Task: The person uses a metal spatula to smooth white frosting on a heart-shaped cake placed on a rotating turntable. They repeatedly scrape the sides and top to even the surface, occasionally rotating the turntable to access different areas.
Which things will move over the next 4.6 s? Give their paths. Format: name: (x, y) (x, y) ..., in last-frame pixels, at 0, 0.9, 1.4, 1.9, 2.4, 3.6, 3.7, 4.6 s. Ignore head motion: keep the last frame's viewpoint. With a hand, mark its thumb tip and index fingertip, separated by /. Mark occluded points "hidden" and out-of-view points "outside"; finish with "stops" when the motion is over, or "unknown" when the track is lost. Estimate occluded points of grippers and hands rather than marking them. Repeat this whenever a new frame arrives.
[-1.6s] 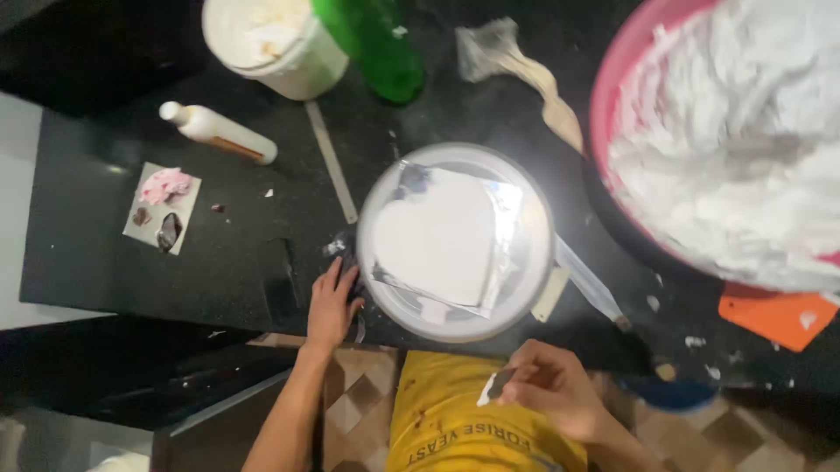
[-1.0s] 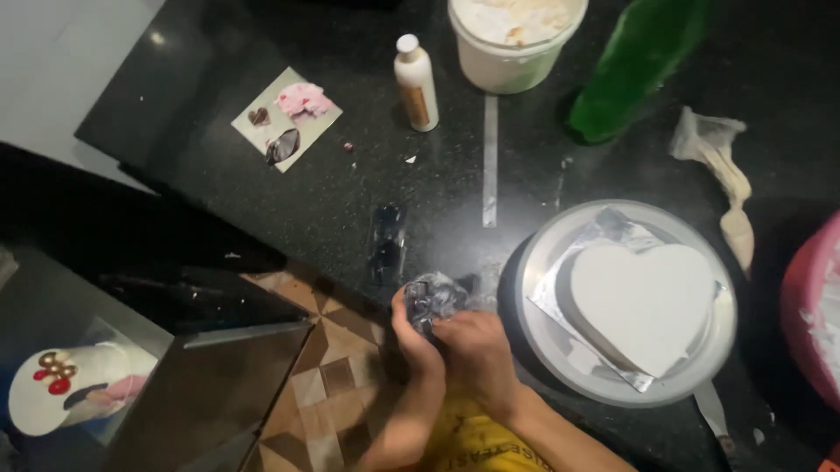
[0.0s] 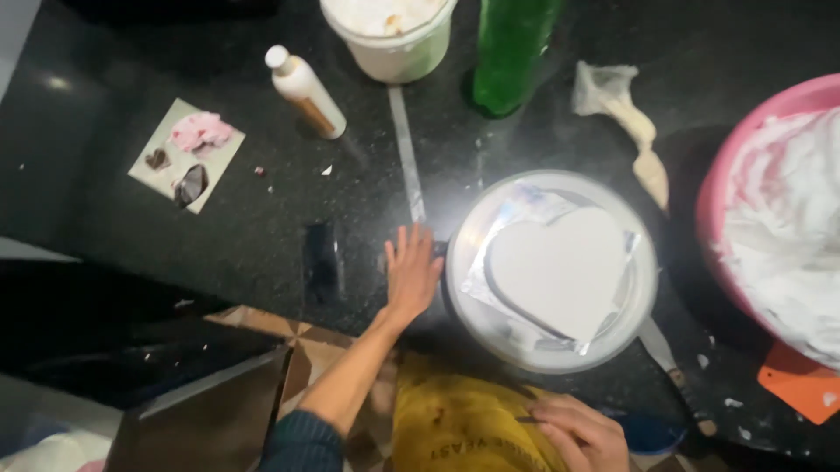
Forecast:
round cake turntable: (551, 271) (561, 260) (568, 258) stops
white heart-shaped cake on foil board: (558, 271) (575, 253) (572, 248) (568, 251) (572, 251) (572, 247) stops
small dark icing scraper: (528, 418) (658, 365) (631, 305) (624, 291) (622, 285) (611, 287) (609, 287) (658, 295)
left hand: (439, 260)/(428, 232) (440, 292)/(458, 299) (451, 307)/(462, 320) (448, 310)/(461, 323) (449, 307)/(463, 319) (442, 290)/(454, 305) (441, 290)/(453, 304) (433, 253)/(448, 262)
right hand: (545, 424)/(542, 417) (665, 373)/(673, 365) (635, 315)/(641, 312) (626, 303)/(638, 298) (627, 296)/(639, 291) (613, 303)/(626, 295) (614, 301)/(626, 293) (666, 304)/(670, 296)

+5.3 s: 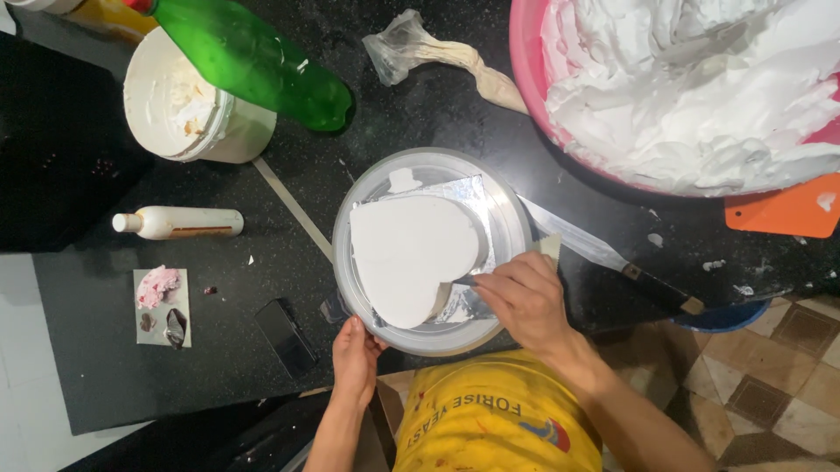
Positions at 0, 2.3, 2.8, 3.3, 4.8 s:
long metal icing spatula: (614, 260) hidden (362, 393) (587, 295) (467, 238)
dark grey wiping cloth: (332, 309) (289, 358) (258, 385) (307, 312) (307, 312)
round cake turntable: (432, 252) (406, 250) (406, 250) (418, 254) (414, 246)
white heart-shaped cake on foil board: (412, 256) (396, 241) (396, 241) (400, 245) (398, 249)
left hand: (355, 317)/(376, 320) (335, 326)/(333, 316) (286, 342)/(276, 339) (349, 276)/(361, 266) (375, 295)/(398, 301)

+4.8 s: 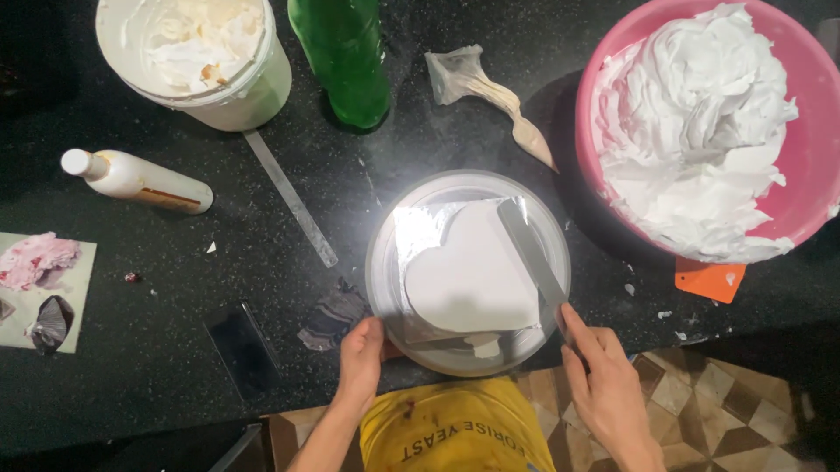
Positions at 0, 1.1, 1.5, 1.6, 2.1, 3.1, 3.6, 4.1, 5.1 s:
long metal icing spatula: (543, 273) (629, 236) (602, 256) (595, 310) (258, 362) (626, 308) (589, 267) (542, 255) (488, 278)
dark grey wiping cloth: (331, 319) (331, 319) (331, 319) (310, 315) (299, 391) (341, 301) stops
white heart-shaped cake on foil board: (472, 273) (464, 267) (464, 267) (464, 267) (464, 267) (488, 264) (481, 252) (472, 254) (468, 259)
left hand: (377, 319)/(396, 329) (362, 316)/(357, 300) (352, 311)/(334, 286) (332, 310)/(322, 294) (292, 372)/(270, 358) (384, 344)/(403, 337) (371, 304)/(392, 310) (377, 312)/(398, 318) (376, 315)/(397, 323)
right hand: (567, 352)/(568, 309) (618, 321)/(627, 288) (593, 322)/(606, 290) (583, 374)/(591, 346) (359, 412)/(355, 372) (623, 398)/(635, 360) (599, 351)/(609, 312) (565, 332)/(565, 287) (520, 362)/(516, 308)

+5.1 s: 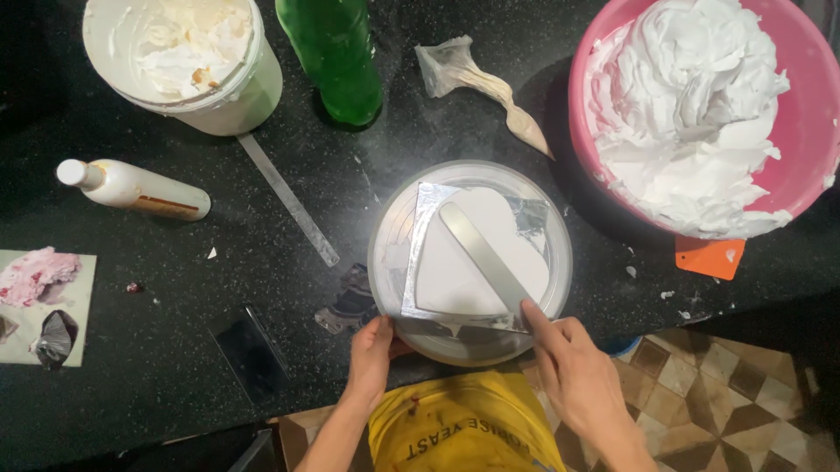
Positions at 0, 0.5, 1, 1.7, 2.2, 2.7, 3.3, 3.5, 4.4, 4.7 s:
long metal icing spatula: (496, 273) (630, 193) (599, 297) (327, 393) (580, 289) (623, 268) (573, 250) (565, 251) (510, 272) (486, 285)
dark grey wiping cloth: (346, 304) (346, 304) (328, 299) (286, 380) (344, 316) stops
round cake turntable: (470, 264) (454, 268) (454, 268) (454, 268) (446, 282) (466, 252) (465, 250) (464, 253) stops
white heart-shaped cake on foil board: (475, 256) (455, 258) (455, 258) (455, 258) (448, 273) (476, 246) (471, 245) (473, 248) (476, 255) (478, 255)
left hand: (386, 317)/(407, 324) (369, 319)/(346, 286) (334, 302)/(324, 291) (249, 361)/(253, 355) (335, 289)/(340, 275) (371, 320)/(397, 319) (371, 301)/(390, 307) (374, 305)/(393, 311) (380, 311)/(398, 321) (382, 314)/(400, 323)
right hand: (534, 356)/(526, 302) (613, 272)/(626, 237) (595, 354)/(607, 330) (396, 434)/(381, 409) (587, 387)/(567, 371) (615, 368)/(628, 325) (592, 336)/(598, 294) (585, 333)/(590, 292) (550, 352)/(541, 305) (535, 365)/(520, 315)

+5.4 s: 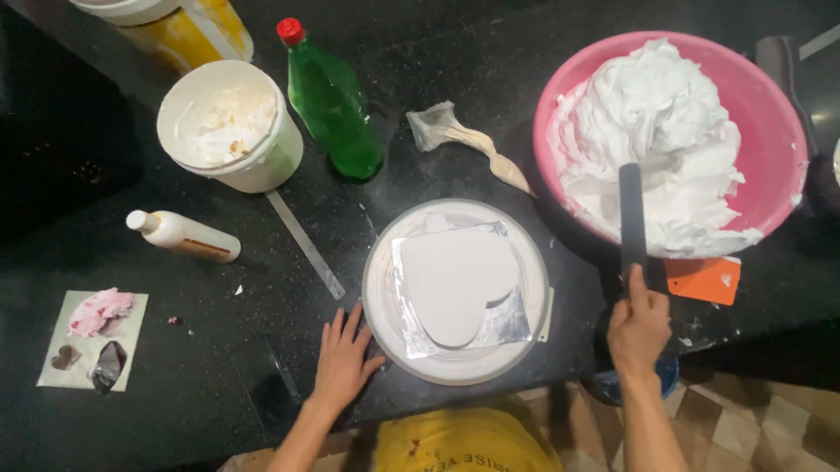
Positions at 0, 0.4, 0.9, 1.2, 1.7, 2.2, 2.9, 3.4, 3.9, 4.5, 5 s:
long metal icing spatula: (633, 236) (585, 348) (290, 384) (376, 413) (615, 315) (548, 291) (532, 288) (490, 308) (464, 324) (388, 357) (330, 398)
dark grey wiping cloth: (344, 333) (318, 352) (297, 386) (279, 342) (345, 351) (345, 351) (345, 351) (345, 351) (345, 351) (313, 366) (268, 377)
round cake turntable: (455, 291) (455, 291) (455, 291) (455, 291) (457, 295) (459, 295) (460, 291) (457, 287) (450, 286) (428, 309) (428, 309)
white heart-shaped cake on foil board: (457, 281) (457, 281) (457, 281) (457, 281) (457, 285) (458, 287) (460, 289) (460, 285) (453, 285) (431, 302) (431, 302)
left hand: (381, 357)/(371, 314) (316, 350)/(305, 334) (286, 364)/(289, 363) (300, 334)/(287, 333) (400, 362)/(415, 361) (378, 341)/(395, 346) (386, 337)/(404, 342) (387, 338)/(403, 347) (385, 340)/(401, 349) (347, 343)/(346, 316) (281, 366)/(282, 363)
right hand: (625, 303)/(635, 270) (609, 412)/(597, 397) (366, 440)/(358, 403) (478, 450)/(469, 434) (607, 410)/(617, 363) (572, 370)/(578, 329) (557, 363)/(559, 322) (528, 381)/(524, 341) (509, 395)/(497, 351) (437, 400)/(421, 388) (382, 444)/(379, 419)

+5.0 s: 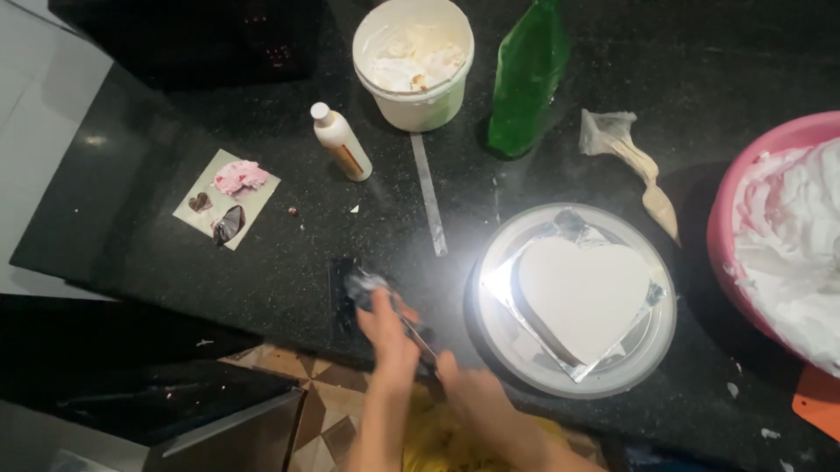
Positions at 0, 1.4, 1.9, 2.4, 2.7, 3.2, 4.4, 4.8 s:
long metal icing spatula: (413, 334) (670, 293) (652, 293) (620, 300) (594, 302) (571, 308) (668, 397) (407, 305)
dark grey wiping cloth: (371, 294) (447, 286) (447, 286) (447, 286) (447, 286) (447, 286) (447, 286) (444, 336)
round cake turntable: (575, 300) (587, 282) (579, 283) (582, 283) (579, 282) (576, 284) (550, 264) (550, 264)
white heart-shaped cake on foil board: (581, 294) (597, 279) (589, 283) (591, 283) (588, 283) (587, 284) (542, 251) (542, 251)
left hand: (384, 288)/(384, 286) (471, 290)/(485, 300) (469, 289)/(482, 300) (472, 288)/(487, 300) (472, 288)/(486, 299) (474, 290)/(487, 303) (452, 272)/(427, 244) (433, 327)/(415, 309)
right hand: (449, 395)/(451, 373) (673, 376)/(690, 335) (664, 374)/(675, 331) (640, 383)/(644, 338) (621, 387)/(620, 338) (603, 391)/(599, 342) (641, 456)/(653, 434) (457, 371)/(462, 349)

